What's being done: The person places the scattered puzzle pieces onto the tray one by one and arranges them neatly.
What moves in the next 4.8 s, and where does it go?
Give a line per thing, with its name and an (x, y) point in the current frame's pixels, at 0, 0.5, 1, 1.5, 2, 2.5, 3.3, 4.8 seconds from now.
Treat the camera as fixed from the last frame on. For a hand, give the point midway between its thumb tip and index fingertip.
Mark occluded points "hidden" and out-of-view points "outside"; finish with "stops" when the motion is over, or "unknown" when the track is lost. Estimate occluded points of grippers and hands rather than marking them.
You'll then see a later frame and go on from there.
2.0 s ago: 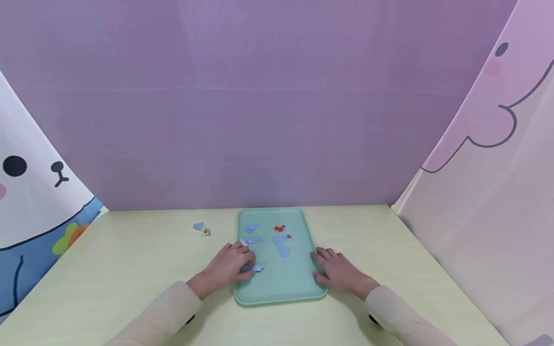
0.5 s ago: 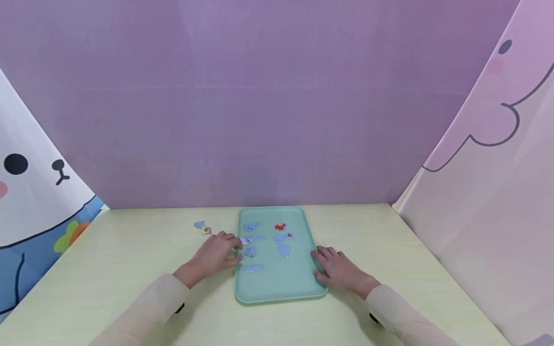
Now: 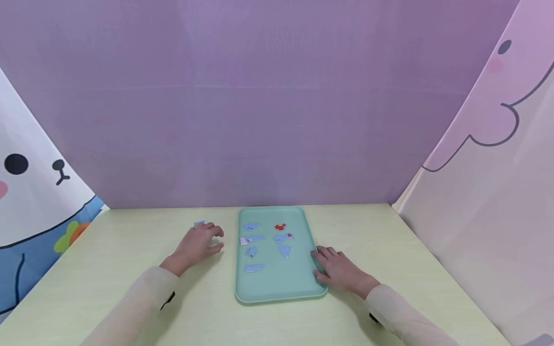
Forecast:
blue and yellow picture puzzle piece: (200, 224) (200, 224) (200, 224) (204, 228) (204, 228) (205, 228) (204, 229) (209, 234)
left hand: (220, 242) (206, 235) (201, 232) (199, 230) (201, 229) (203, 232) (203, 234) (209, 239)

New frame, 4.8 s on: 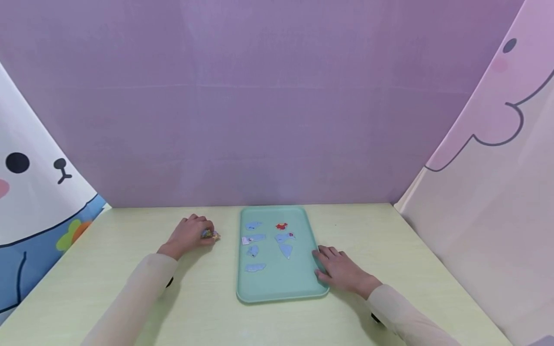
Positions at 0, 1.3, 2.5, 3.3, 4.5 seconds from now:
blue and yellow picture puzzle piece: (210, 234) (229, 249) (275, 265) (292, 266) (297, 264)
left hand: (210, 238) (229, 252) (274, 269) (292, 269) (296, 268)

